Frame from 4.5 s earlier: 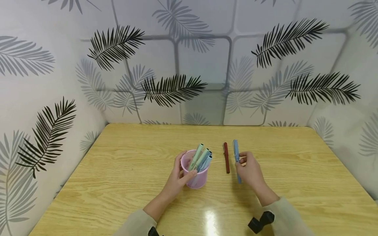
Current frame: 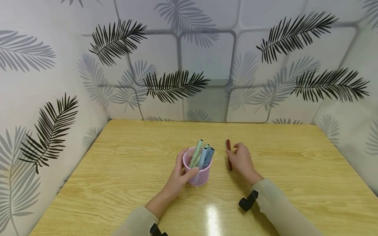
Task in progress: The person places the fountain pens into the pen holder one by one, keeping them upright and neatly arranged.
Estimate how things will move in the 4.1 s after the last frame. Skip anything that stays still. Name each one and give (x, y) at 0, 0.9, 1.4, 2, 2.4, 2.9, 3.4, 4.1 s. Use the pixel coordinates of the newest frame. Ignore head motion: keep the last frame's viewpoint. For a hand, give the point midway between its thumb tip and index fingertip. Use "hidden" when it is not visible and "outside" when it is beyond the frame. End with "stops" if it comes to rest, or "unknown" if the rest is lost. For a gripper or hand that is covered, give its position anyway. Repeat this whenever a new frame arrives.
dark red fountain pen: (229, 155) (230, 155) (232, 154) (230, 148) (227, 145) (217, 144) (207, 152) (206, 162)
right hand: (228, 146) (227, 149) (228, 146) (225, 139) (224, 137) (215, 139) (206, 147) (207, 155)

